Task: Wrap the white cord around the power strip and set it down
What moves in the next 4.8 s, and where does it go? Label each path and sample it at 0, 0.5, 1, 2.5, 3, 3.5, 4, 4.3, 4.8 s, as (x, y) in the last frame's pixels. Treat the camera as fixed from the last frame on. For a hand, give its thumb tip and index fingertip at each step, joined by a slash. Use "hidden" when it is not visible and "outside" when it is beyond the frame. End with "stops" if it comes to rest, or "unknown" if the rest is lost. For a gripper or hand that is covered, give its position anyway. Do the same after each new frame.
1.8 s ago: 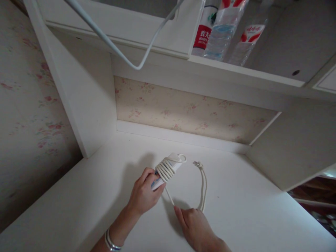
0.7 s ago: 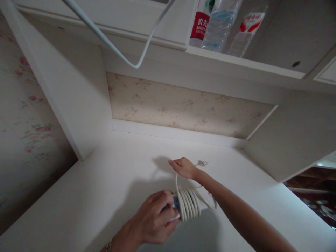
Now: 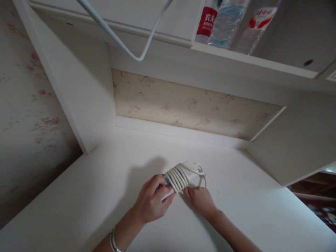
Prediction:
white power strip with cord: (176, 180) (171, 178) (174, 183) (170, 172) (168, 173) (169, 171) (171, 173) (172, 170) (171, 167)
left hand: (171, 194)/(172, 190) (167, 188)/(169, 186) (165, 193)/(171, 193) (165, 183)/(164, 168) (163, 182)/(163, 170) (167, 183)/(164, 172) (168, 193)/(170, 176) (172, 195)/(175, 183) (165, 196)/(175, 188)
right hand: (185, 188)/(189, 196) (182, 191)/(188, 202) (159, 164)/(167, 164) (175, 182)/(174, 190) (176, 192)/(168, 187) (179, 179)/(176, 179) unknown

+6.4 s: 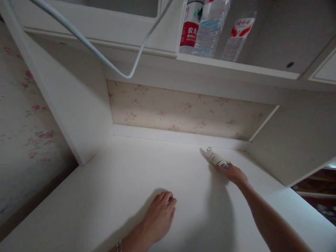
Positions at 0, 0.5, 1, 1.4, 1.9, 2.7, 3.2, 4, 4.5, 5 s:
left hand: (173, 208)/(178, 206) (174, 208)/(178, 206) (174, 208)/(178, 205) (173, 209)/(178, 206) (173, 209)/(178, 206) (174, 209)/(179, 206) (174, 209)/(179, 206) (174, 209)/(178, 207) (169, 200)/(174, 199) (164, 196)/(167, 191)

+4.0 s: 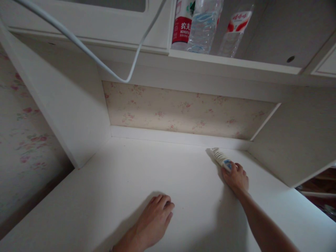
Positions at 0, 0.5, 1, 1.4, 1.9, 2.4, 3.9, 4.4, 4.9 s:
left hand: (171, 213)/(176, 211) (166, 204)/(172, 203) (161, 199)/(165, 194) stops
right hand: (224, 168)/(231, 162) (186, 176)/(184, 179) (172, 188)/(167, 183) stops

